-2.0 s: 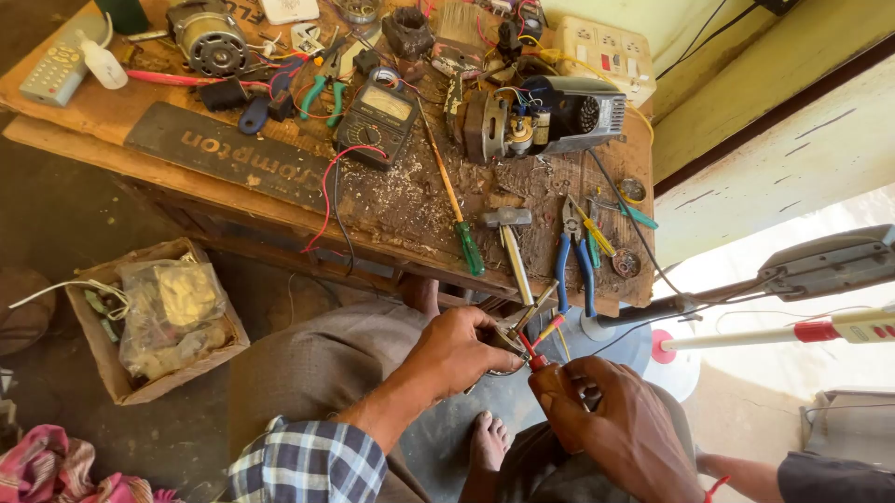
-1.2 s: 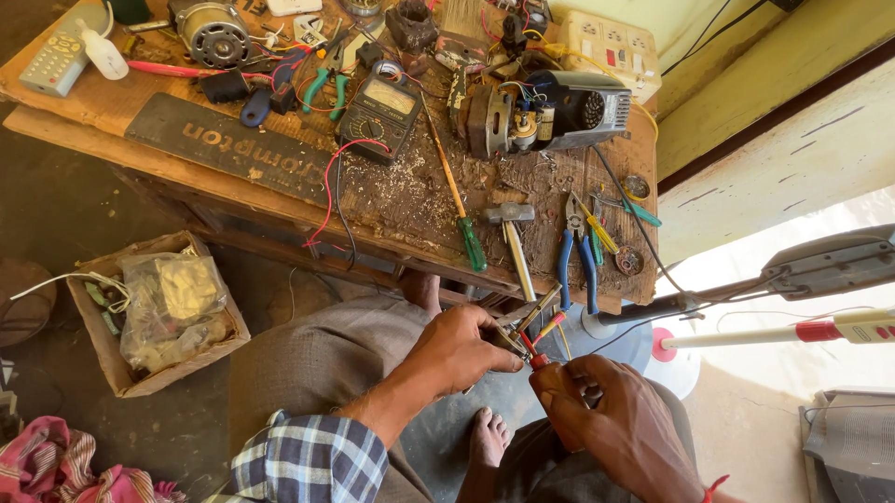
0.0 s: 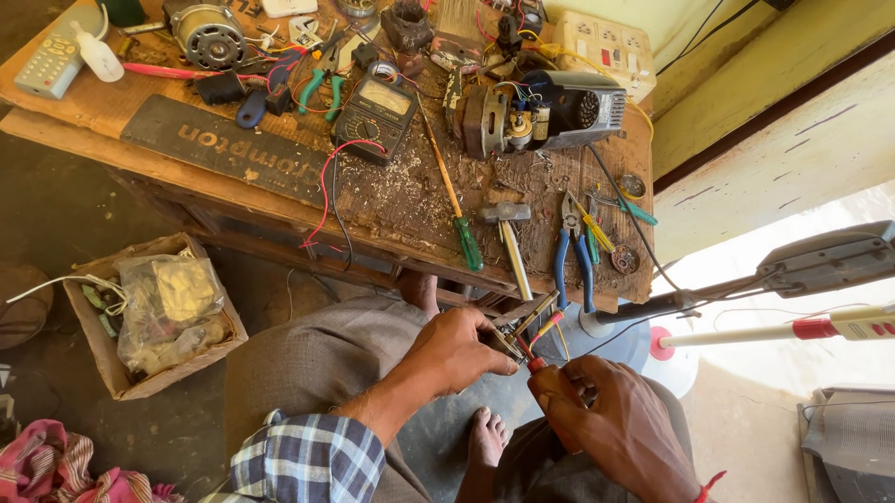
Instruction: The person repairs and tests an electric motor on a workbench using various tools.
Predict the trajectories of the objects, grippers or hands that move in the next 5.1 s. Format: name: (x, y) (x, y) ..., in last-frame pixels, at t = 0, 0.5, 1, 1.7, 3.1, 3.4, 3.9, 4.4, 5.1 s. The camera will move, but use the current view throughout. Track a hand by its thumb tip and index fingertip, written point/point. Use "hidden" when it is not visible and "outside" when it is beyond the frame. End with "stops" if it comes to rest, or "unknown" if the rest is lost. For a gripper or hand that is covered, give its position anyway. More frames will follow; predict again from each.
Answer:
metal motor rotor with shaft: (505, 341) (505, 343) (503, 344) (499, 347) (452, 228) (423, 188) (432, 203) stops
small brown oil bottle with red nozzle: (555, 398) (558, 399) (563, 408) (548, 405) (533, 366) (531, 360) (527, 357) (525, 373) (223, 271)
left hand: (512, 375)/(486, 334) (513, 375)/(491, 340) (511, 377)/(501, 342) (508, 379)/(497, 339) (460, 247)/(461, 235) (430, 207)/(422, 183) (491, 252)/(486, 239) (532, 346)/(523, 339) (215, 261)/(208, 259)
right hand: (533, 376)/(567, 396) (537, 378)/(568, 398) (547, 393)/(568, 407) (532, 395)/(558, 402) (538, 372)/(542, 347) (536, 366)/(541, 341) (528, 369)/(539, 342) (520, 395)/(537, 358) (498, 429)/(497, 407)

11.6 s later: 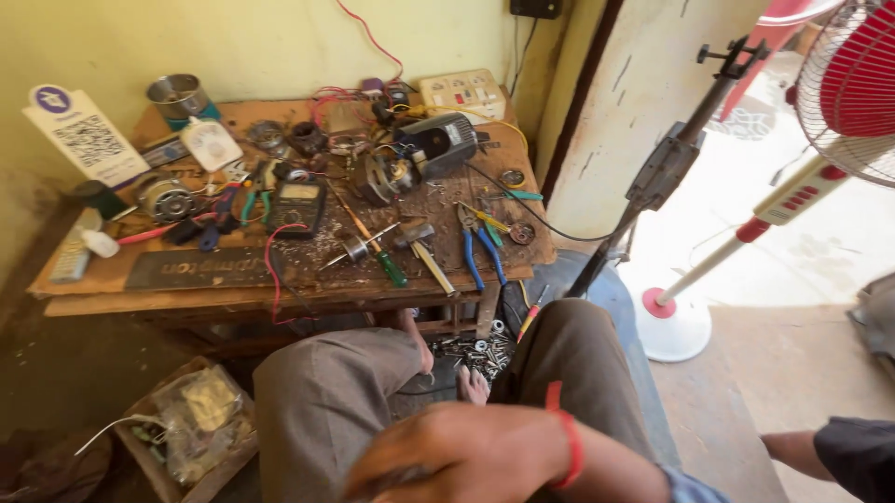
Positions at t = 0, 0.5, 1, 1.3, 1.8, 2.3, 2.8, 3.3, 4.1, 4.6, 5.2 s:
metal motor rotor with shaft: (355, 247) (355, 247) (355, 247) (355, 247) (368, 261) (361, 262) (330, 242) (344, 246) (391, 277) stops
long screwdriver with green handle: (368, 235) (368, 235) (368, 235) (368, 235) (368, 235) (368, 235) (368, 235) (397, 250) (498, 334) (493, 327) (494, 312)
right hand: outside/(360, 490) outside/(447, 501) (450, 428)/(449, 420) (476, 441)/(479, 437) (449, 298)/(446, 293) (436, 313)/(434, 301) (402, 290)/(409, 269) (422, 288)/(428, 290) (539, 365)/(546, 353) (543, 349)/(543, 338) (539, 327)/(537, 317)

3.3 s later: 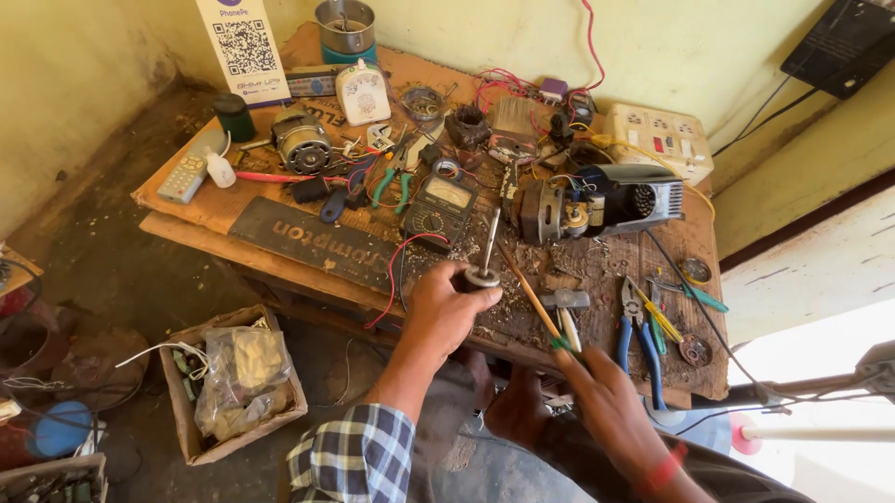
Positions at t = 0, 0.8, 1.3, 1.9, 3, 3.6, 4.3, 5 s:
metal motor rotor with shaft: (478, 279) (507, 322) (502, 324) (502, 326) (501, 329) (500, 331) (499, 325) (500, 324)
long screwdriver with green handle: (536, 303) (616, 439) (610, 426) (624, 417) (612, 424) (594, 439) (566, 443) (558, 442)
left hand: (498, 293)/(480, 272) (526, 343)/(501, 312) (521, 347)/(493, 314) (519, 350)/(497, 312) (518, 351)/(498, 315) (517, 353)/(497, 309) (513, 345)/(493, 305) (512, 344)/(495, 305)
right hand: (563, 369)/(565, 370) outside/(670, 486) (678, 488)/(670, 463) (691, 468)/(676, 441) (685, 484)/(675, 454) outside/(645, 471) outside/(605, 488) outside/(592, 499)

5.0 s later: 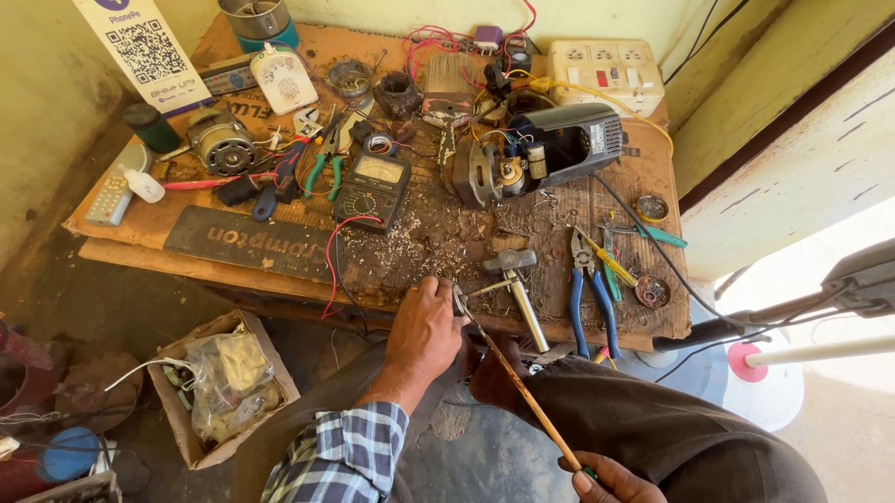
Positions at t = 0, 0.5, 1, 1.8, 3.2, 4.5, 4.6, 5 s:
long screwdriver with green handle: (537, 409) (547, 416) (528, 418) (518, 418) (526, 421) (508, 403) (504, 398) (588, 391)
left hand: (466, 320)/(444, 282) (466, 323)/(448, 298) stops
right hand: (580, 468)/(575, 462) (592, 469)/(585, 472) (563, 481)/(560, 483) (554, 482)/(546, 489) (562, 485)/(559, 487) (527, 466)/(523, 462) (522, 465)/(520, 461) (610, 456)/(614, 431)

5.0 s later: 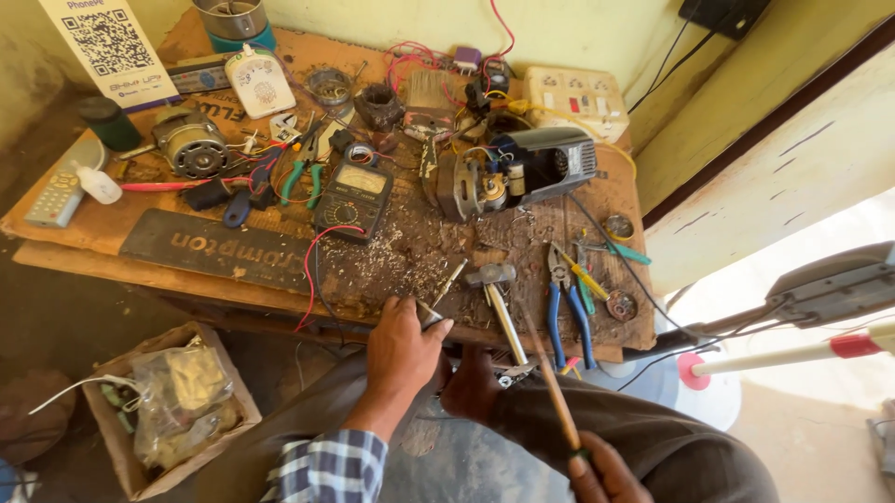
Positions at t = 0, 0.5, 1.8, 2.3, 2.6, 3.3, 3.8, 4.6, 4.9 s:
metal motor rotor with shaft: (427, 314) (420, 306) (429, 300) (433, 286) (436, 288) (445, 289) (445, 295) (456, 289) (463, 298)
long screwdriver with green handle: (558, 398) (509, 298) (389, 256) stops
left hand: (450, 318)/(419, 309) (441, 323)/(415, 300) (447, 308)/(423, 300) (454, 304)/(418, 297) (450, 303)/(413, 286) (464, 307)/(426, 281) (462, 305)/(440, 294) (472, 300)/(447, 293) (444, 289)/(464, 305)
right hand: (576, 461)/(578, 437) (555, 342)/(551, 305) (456, 266)/(452, 274) (460, 250)/(450, 254) (466, 253)/(458, 253) (482, 241)/(474, 244) (480, 247)/(471, 249) (488, 239)/(480, 245) (486, 239)/(476, 249)

